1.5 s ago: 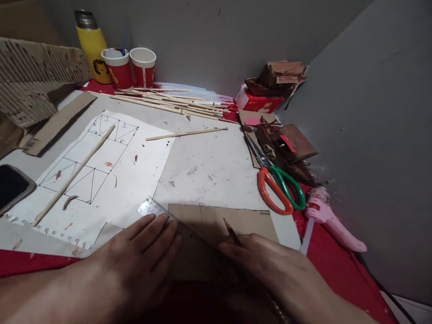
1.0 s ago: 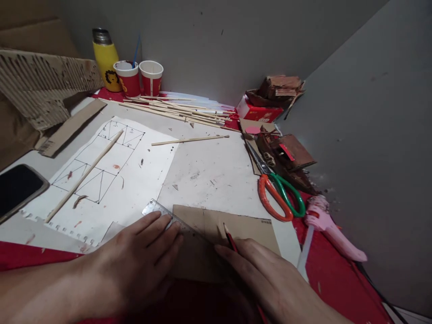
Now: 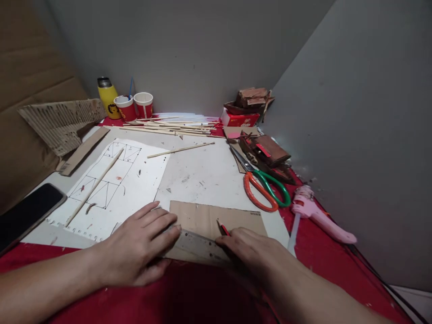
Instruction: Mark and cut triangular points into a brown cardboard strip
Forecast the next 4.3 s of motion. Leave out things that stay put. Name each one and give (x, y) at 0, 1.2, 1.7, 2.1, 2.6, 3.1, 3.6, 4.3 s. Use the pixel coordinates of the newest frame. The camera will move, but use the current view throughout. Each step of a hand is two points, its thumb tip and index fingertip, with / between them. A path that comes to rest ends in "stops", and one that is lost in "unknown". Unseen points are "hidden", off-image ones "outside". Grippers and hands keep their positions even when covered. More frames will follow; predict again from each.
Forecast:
clear plastic ruler: (196, 245) (201, 193) (204, 188) (223, 177) (213, 184) (231, 167) (205, 207) (167, 225)
red and black pencil: (240, 255) (258, 225) (256, 223) (310, 222) (320, 218) (328, 212) (294, 243) (262, 266)
brown cardboard strip: (213, 232) (213, 232) (217, 236) (188, 232) (184, 246) stops
left hand: (165, 257)/(183, 232) (167, 228)/(161, 211) (187, 252)/(174, 212) (159, 186)/(156, 182) (158, 180)/(158, 176) (164, 190)/(163, 168) (171, 184)/(157, 159) (162, 178)/(157, 165)
right hand: (233, 260)/(216, 252) (235, 203)/(236, 214) (235, 201)/(235, 211) (273, 185)/(261, 197) (270, 190)/(256, 197) (278, 184)/(271, 189) (241, 233)/(238, 234) (228, 252)/(224, 254)

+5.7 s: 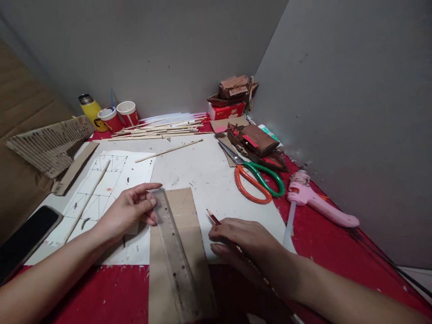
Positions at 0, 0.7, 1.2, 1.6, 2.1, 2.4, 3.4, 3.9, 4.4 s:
clear plastic ruler: (171, 248) (187, 243) (187, 243) (189, 242) (190, 238) (190, 238) (193, 231) (205, 188) (178, 211)
red and black pencil: (248, 261) (248, 262) (247, 261) (246, 259) (223, 263) (222, 263) (233, 259) (271, 236) (234, 250)
left hand: (164, 199)/(162, 187) (165, 205)/(168, 192) (172, 230)/(179, 204) (174, 232)/(178, 205) (172, 233)/(175, 204) (171, 231)/(175, 203) (172, 233)/(172, 194) (149, 193)/(144, 176) (157, 201)/(162, 193)
right hand: (216, 243)/(214, 251) (216, 243)/(217, 253) (216, 243)/(217, 251) (216, 247)/(234, 266) (209, 295)/(200, 241) (212, 288)/(198, 239) (224, 260)/(200, 234) (228, 217)/(224, 208) (212, 258)/(204, 240)

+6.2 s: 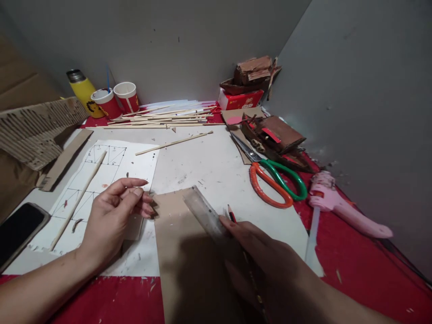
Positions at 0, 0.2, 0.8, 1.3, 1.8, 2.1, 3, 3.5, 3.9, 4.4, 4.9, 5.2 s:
clear plastic ruler: (216, 229) (205, 231) (193, 237) (193, 238) (195, 241) (194, 242) (194, 245) (193, 245) (190, 248) stops
red and black pencil: (246, 261) (234, 267) (213, 250) (217, 256) (217, 265) (217, 269) (218, 272) (211, 276) (209, 280) (207, 285) (206, 284) (211, 280)
left hand: (146, 187)/(147, 184) (150, 196)/(152, 194) (172, 237)/(182, 212) (173, 235)/(182, 210) (173, 233)/(181, 208) (172, 233)/(182, 207) (175, 233)/(181, 208) (175, 233)/(179, 208) (174, 232)/(179, 208) (171, 230)/(177, 208) (172, 230)/(177, 207) (175, 231)/(178, 207)
right hand: (235, 259)/(215, 218) (229, 261)/(206, 223) (207, 254)/(191, 222) (201, 268)/(193, 237) (215, 307)/(197, 265) (220, 304)/(196, 272) outside/(192, 271) outside/(189, 281) outside/(188, 289) outside/(190, 299) outside/(192, 300) outside/(192, 293)

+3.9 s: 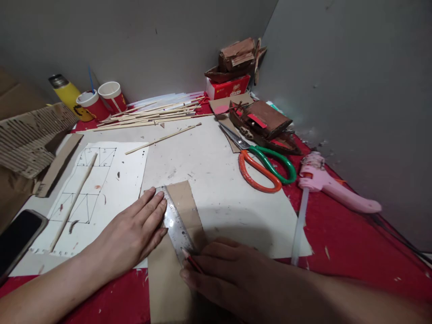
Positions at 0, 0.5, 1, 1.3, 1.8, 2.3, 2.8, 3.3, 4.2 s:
right hand: (207, 319)/(178, 277) (207, 319)/(180, 286) (206, 319)/(182, 287) (205, 318)/(182, 281) (206, 311)/(183, 280) (206, 304)/(184, 282) (206, 309)/(185, 281) (207, 314)/(186, 285) unknown

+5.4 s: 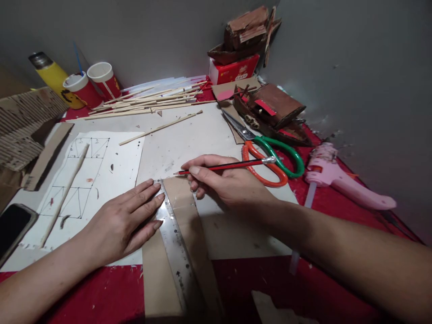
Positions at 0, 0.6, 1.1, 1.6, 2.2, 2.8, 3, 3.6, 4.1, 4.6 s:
red and black pencil: (226, 167) (226, 167) (220, 171) (225, 170) (225, 170) (223, 171) (224, 171) (240, 162) (224, 168) (216, 171)
right hand: (185, 170)/(182, 172) (185, 170)/(182, 173) (182, 175)/(182, 177) (183, 174)/(183, 176) (184, 174)/(183, 175) (184, 175)/(181, 176) (184, 174)/(181, 175) (192, 168)/(188, 168) (180, 182)/(184, 182) (174, 182)/(181, 183)

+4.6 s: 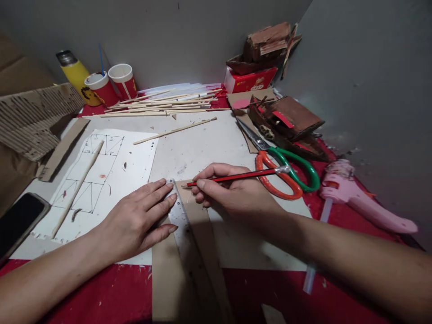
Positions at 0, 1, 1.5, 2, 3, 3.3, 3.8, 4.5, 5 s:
clear plastic ruler: (187, 242) (186, 241) (187, 241) (187, 242) (180, 245) (181, 243) (177, 242) stops
red and black pencil: (236, 177) (221, 175) (222, 179) (230, 198) (295, 233) (276, 235) (253, 241) (243, 235) (243, 237)
left hand: (172, 225)/(178, 197) (173, 225)/(177, 198) (173, 225)/(177, 197) (173, 225)/(178, 197) (169, 223)/(173, 203) stops
right hand: (191, 185)/(197, 186) (184, 179)/(186, 185) (188, 183)/(188, 192) (197, 203)/(200, 216) (224, 213)/(214, 214) (214, 218)/(204, 216) (207, 223)/(193, 219) (204, 219)/(191, 213) (205, 221)/(190, 218)

